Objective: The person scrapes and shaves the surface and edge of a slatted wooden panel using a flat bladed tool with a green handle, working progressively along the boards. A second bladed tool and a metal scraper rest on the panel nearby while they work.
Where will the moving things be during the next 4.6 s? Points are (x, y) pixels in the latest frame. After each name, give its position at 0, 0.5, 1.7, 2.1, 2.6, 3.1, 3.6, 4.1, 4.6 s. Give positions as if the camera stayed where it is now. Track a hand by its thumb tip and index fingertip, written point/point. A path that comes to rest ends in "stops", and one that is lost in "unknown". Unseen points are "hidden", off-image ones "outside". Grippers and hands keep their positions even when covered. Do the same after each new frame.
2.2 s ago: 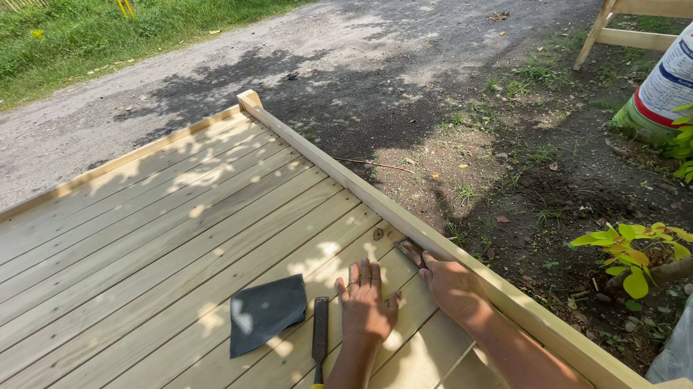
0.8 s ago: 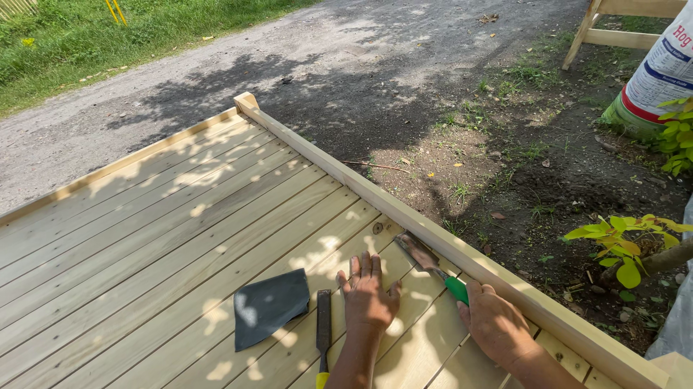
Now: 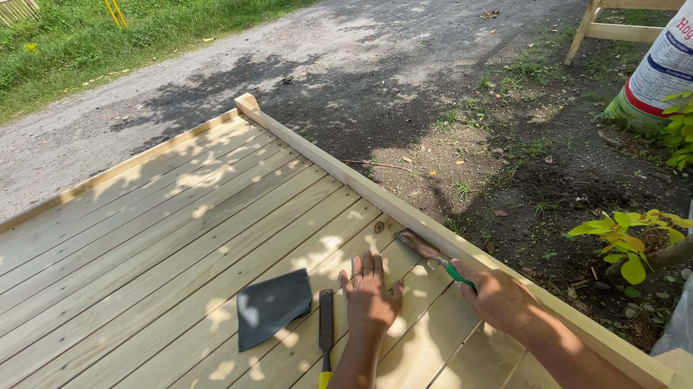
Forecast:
green-handled flat scraper: (443, 263) (438, 269) (435, 268) (425, 265) (430, 265) (425, 264) (427, 262) (433, 268) (426, 262)
right hand: (461, 286)/(457, 262) (453, 292)/(451, 266) (450, 295)/(448, 270) (434, 288)/(434, 267) (444, 288)/(443, 265) (434, 284)/(435, 263) (438, 279)/(438, 261) (448, 290)/(446, 266) (440, 284)/(439, 264)

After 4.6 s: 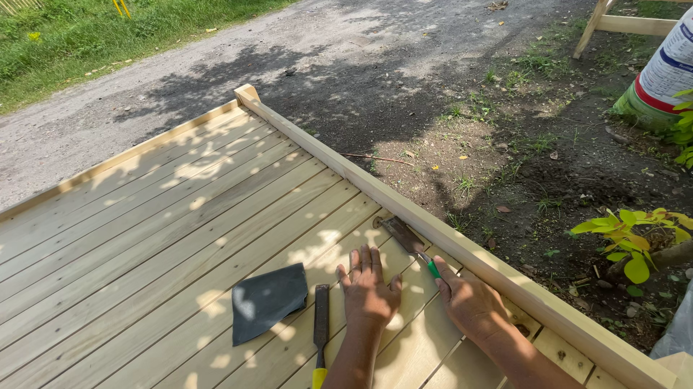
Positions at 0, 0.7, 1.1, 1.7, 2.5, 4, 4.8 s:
green-handled flat scraper: (426, 258) (422, 256) (428, 259) (429, 261) (435, 261) (376, 259) (369, 259)
left hand: (398, 278)/(371, 248) (399, 280)/(372, 249) (402, 275)/(373, 243) (402, 276)/(371, 243) (402, 273)/(372, 241) (377, 289)/(368, 270) (368, 289)/(357, 263)
right hand: (439, 280)/(438, 260) (436, 275)/(433, 254) (443, 280)/(441, 259) (443, 283)/(440, 259) (448, 280)/(444, 259) (380, 273)/(383, 241) (376, 255)/(379, 225)

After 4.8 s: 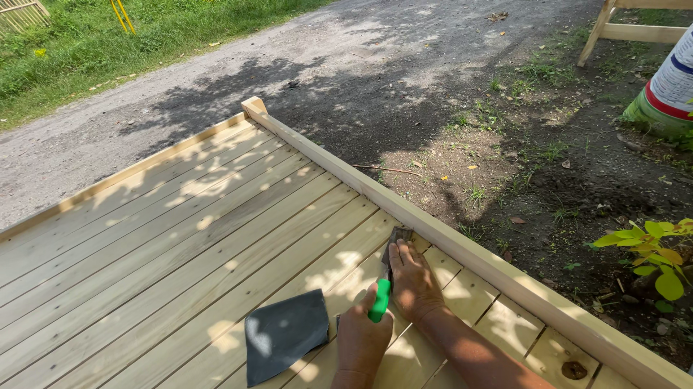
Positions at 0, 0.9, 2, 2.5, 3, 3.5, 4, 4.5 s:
green-handled flat scraper: (386, 279) (368, 272) (369, 267) (367, 268) (367, 263) (368, 264) (361, 273) (365, 271)
left hand: (386, 311)/(373, 283) (356, 308)/(354, 281) (352, 304)/(353, 282) (351, 302)/(352, 277) (350, 294)/(351, 274) (352, 294)/(351, 271) (345, 308)/(343, 279) (348, 307)/(348, 280)
right hand: (392, 274)/(395, 242) (386, 270)/(376, 248) (387, 266)/(377, 243) (387, 266)/(374, 243) (390, 260)/(381, 238) (390, 262)/(380, 238) (378, 272)/(367, 247) (379, 271)/(372, 246)

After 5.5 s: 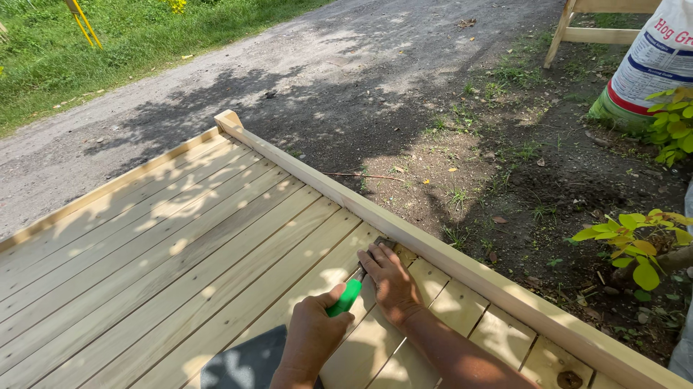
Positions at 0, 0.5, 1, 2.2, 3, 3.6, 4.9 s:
green-handled flat scraper: (357, 278) (354, 279) (353, 283) (360, 287) (363, 282) (367, 284) (372, 295)
left hand: (349, 319)/(344, 294) (345, 316)/(340, 302) (347, 322)/(340, 294) (359, 331)/(351, 294) (360, 322)/(353, 291) (362, 325)/(355, 291) (361, 336)/(358, 301)
right hand: (372, 272)/(360, 249) (371, 273)/(360, 250) (372, 277)/(358, 251) (360, 281)/(353, 261) (362, 275)/(352, 258) (361, 279)/(355, 259) (375, 292)/(372, 272)

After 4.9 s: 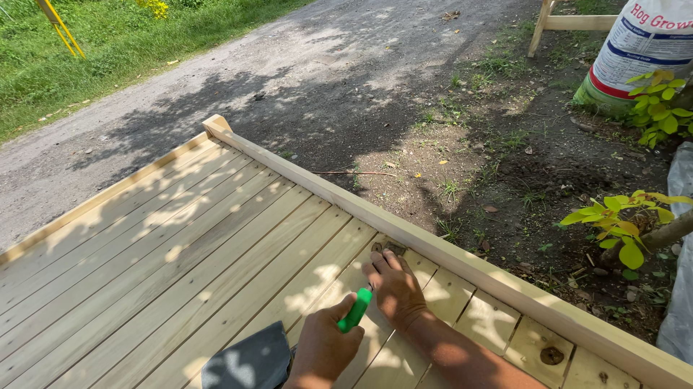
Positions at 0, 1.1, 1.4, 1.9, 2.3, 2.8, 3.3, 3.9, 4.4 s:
green-handled flat scraper: (367, 289) (365, 288) (365, 287) (361, 285) (362, 288) (361, 285) (360, 288) (355, 285) (350, 279)
left hand: (358, 328)/(353, 295) (355, 326)/(349, 295) (354, 325)/(348, 294) (350, 318)/(345, 290) (352, 327)/(345, 294) (350, 320)/(344, 292) (351, 328)/(343, 294) (345, 322)/(338, 293) (339, 316)/(335, 301)
right hand: (370, 285)/(366, 266) (372, 283)/(359, 264) (371, 284)/(360, 264) (377, 279)/(362, 260) (371, 286)/(357, 266) (374, 281)/(359, 260) (375, 283)/(355, 263) (371, 279)/(350, 262) (362, 269)/(349, 256)

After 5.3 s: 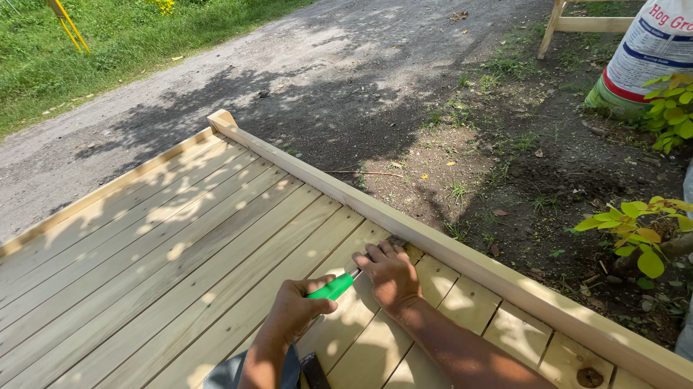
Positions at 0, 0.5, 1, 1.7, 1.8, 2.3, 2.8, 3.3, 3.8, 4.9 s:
green-handled flat scraper: (353, 276) (357, 281) (357, 279) (365, 284) (369, 287) (377, 291) (395, 313) (442, 352) (468, 367) (471, 361)
left hand: (334, 304)/(336, 286) (343, 323)/(339, 299) (347, 319)/(340, 295) (361, 323)/(355, 289) (366, 331)/(359, 293) (373, 332)/(366, 296) (386, 362)/(377, 320) outside/(417, 357) outside/(439, 369) outside/(450, 361)
right hand: (369, 270)/(358, 255) (365, 276)/(356, 259) (371, 274)/(355, 258) (365, 269)/(357, 252) (370, 267)/(358, 250) (372, 282)/(368, 257) (401, 295)/(391, 280) (453, 347)/(450, 316) (484, 367)/(477, 335) (490, 359)/(474, 327)

